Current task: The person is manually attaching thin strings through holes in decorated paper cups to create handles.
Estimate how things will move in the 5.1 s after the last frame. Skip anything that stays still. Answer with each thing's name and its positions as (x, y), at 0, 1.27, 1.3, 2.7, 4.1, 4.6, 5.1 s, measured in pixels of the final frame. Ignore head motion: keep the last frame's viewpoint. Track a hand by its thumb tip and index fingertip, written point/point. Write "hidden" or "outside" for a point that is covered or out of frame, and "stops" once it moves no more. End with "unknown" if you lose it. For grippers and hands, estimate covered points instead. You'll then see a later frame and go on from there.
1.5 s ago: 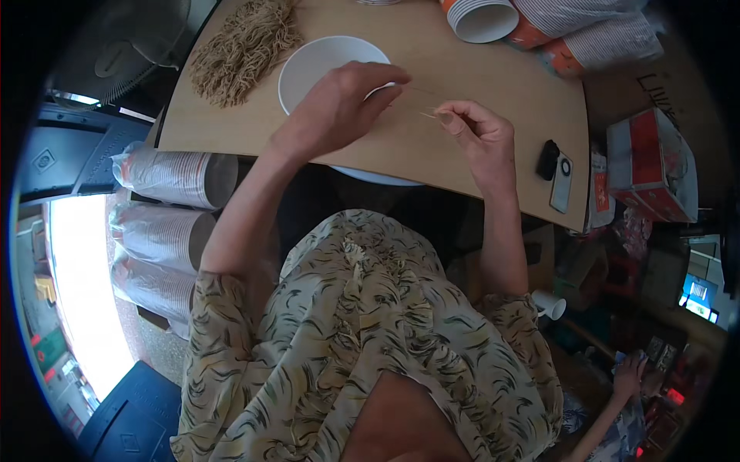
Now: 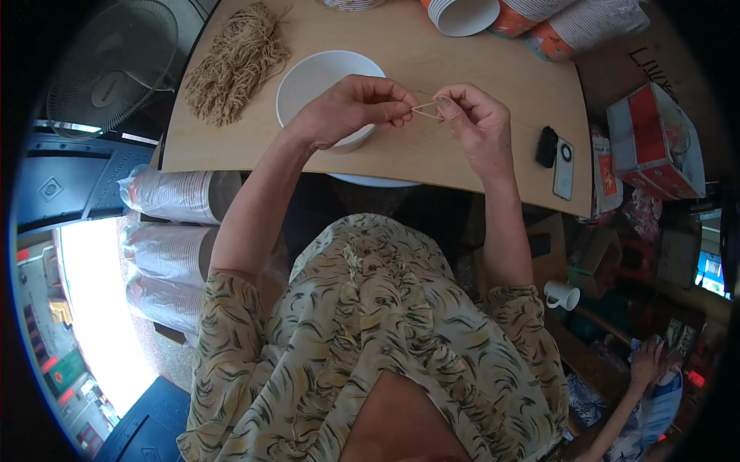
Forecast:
thin beige string: (425, 110) (409, 110) (408, 108) (406, 109) (410, 112) (398, 122) (399, 129)
left hand: (406, 109)/(415, 111) (390, 110)/(388, 102) (390, 107)/(387, 100) (397, 114)/(396, 104) (396, 122)/(399, 113) (390, 126)/(389, 118) (390, 130)/(390, 124)
right hand: (440, 97)/(436, 101) (418, 95)/(415, 105) (421, 93)/(416, 102) (413, 109)/(411, 111) (439, 89)/(428, 92) (404, 121)/(398, 113) (404, 129)/(404, 124)

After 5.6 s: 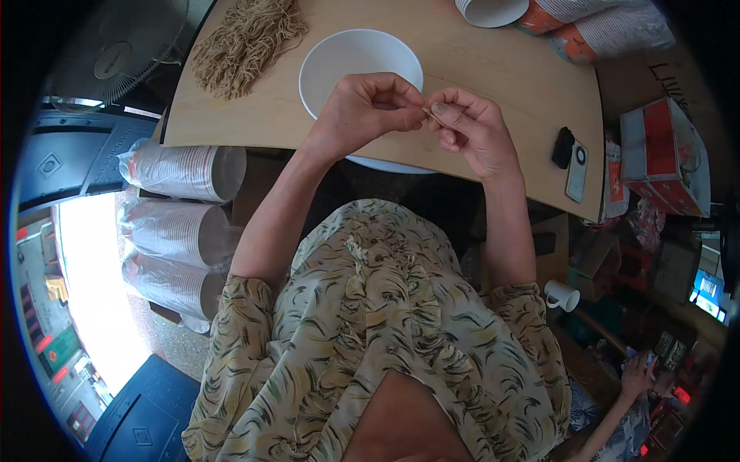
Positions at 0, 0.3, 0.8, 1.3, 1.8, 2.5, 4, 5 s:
thin beige string: (428, 111) (421, 118) (428, 111) (426, 108) (436, 118) (450, 132) (455, 55) (402, 100)
left hand: (419, 116)/(418, 107) (413, 120)/(415, 112) (416, 119)/(413, 112) (418, 118)/(422, 102) (420, 107)/(420, 104) (425, 130)/(429, 122) (403, 86)/(407, 68) (393, 159)/(398, 150)
right hand: (440, 108)/(430, 105) (428, 114)/(423, 111) (442, 101)/(434, 101) (438, 105)/(431, 109) (436, 104)/(430, 110) (463, 140)/(464, 141) (491, 74)/(472, 72) (408, 146)/(409, 141)

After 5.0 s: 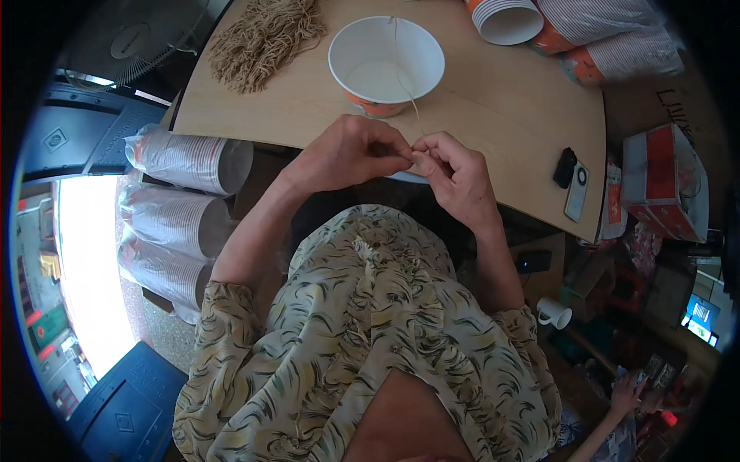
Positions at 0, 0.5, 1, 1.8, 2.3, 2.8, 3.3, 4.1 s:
orange Halloween paper bucket with white inside: (385, 66) (385, 66) (386, 65) (386, 69) (390, 74) (397, 82) (403, 87) (375, 103)
thin beige string: (415, 110) (414, 109) (425, 100) (426, 88) (425, 89) (427, 102) (411, 118) (384, 96)
left hand: (401, 167)/(407, 158) (393, 155)/(391, 157) (375, 100)/(376, 90) (383, 104)/(385, 96) (388, 116)/(393, 105) (400, 129)/(401, 121) (399, 106)/(398, 103) (385, 102)/(394, 115)
right hand: (417, 155)/(418, 151) (415, 169)/(416, 165) (411, 133)/(417, 133) (405, 123)/(412, 126) (403, 123)/(410, 126) (414, 139)/(419, 134) (423, 107)/(425, 94) (417, 109)/(409, 98)

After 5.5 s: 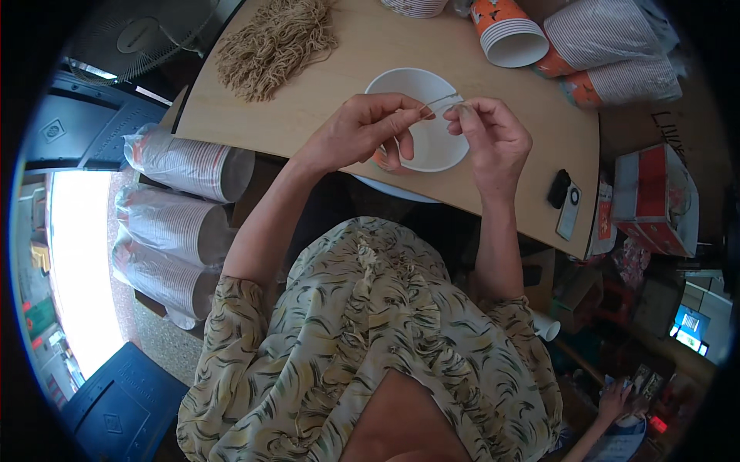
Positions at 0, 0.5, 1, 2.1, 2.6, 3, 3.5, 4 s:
thin beige string: (437, 104) (429, 119) (430, 120) (437, 117) (438, 115) (431, 117) stops
left hand: (417, 112)/(429, 119) (409, 105)/(418, 117) (417, 116)/(414, 124) (424, 123)/(430, 130) (416, 122)/(416, 122) (410, 117)/(414, 123) (413, 127)/(417, 116) (413, 125)/(420, 115)
right hand: (466, 108)/(463, 104) (442, 117)/(435, 116) (454, 113)/(436, 120) (448, 118)/(446, 120) (451, 113)/(446, 113) (447, 112)/(444, 115) (438, 108)/(433, 111) (430, 113)/(426, 118)

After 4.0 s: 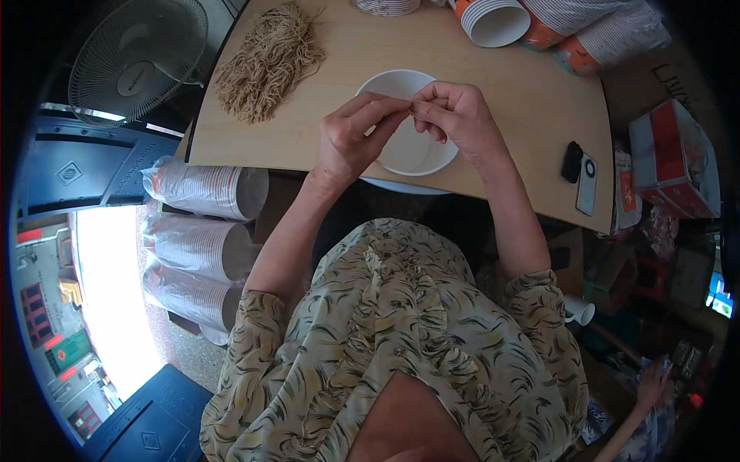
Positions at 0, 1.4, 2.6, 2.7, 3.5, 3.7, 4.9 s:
thin beige string: (412, 107) (414, 123) (425, 125) (419, 124) (414, 139) (416, 136) (418, 132)
left hand: (399, 118)/(403, 107) (406, 123)/(406, 120) (411, 136)/(412, 127) (410, 135)/(412, 126) (404, 144)/(403, 137) stops
right hand: (414, 104)/(412, 110) (418, 131)/(421, 123) (435, 110)/(429, 104) (425, 116)/(419, 109) (420, 138)/(420, 137) stops

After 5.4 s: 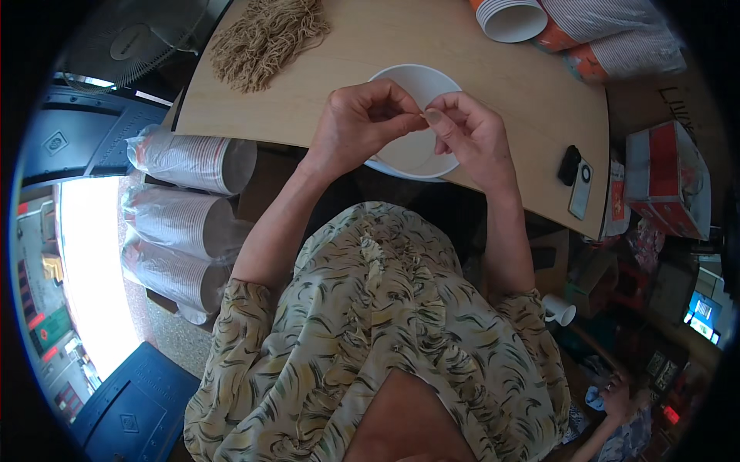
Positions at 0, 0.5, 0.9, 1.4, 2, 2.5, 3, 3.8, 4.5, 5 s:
orange Halloween paper bucket with white inside: (416, 122) (416, 122) (416, 122) (416, 122) (416, 122) (416, 122) (415, 123) (403, 104) (401, 71) (414, 70)
thin beige string: (423, 114) (419, 113) (418, 114) (415, 116) (417, 114) (431, 110) (424, 109) (437, 96) (300, 130) (316, 115)
left hand: (416, 120)/(414, 116) (406, 128)/(402, 119) (406, 118)/(405, 118) (402, 116)/(405, 117) (403, 114)/(403, 117) (418, 117)/(419, 106) (374, 118)/(373, 108) (346, 86)/(348, 65) (316, 64)/(343, 49) (361, 56)/(346, 26)
right hand: (432, 112)/(430, 116) (432, 107)/(428, 114) (429, 107)/(425, 115) (425, 110)/(422, 115) (431, 106)/(428, 112) (435, 104)/(433, 108) (470, 115)/(476, 110) (473, 172)/(509, 138) outside (539, 68)/(462, 37)

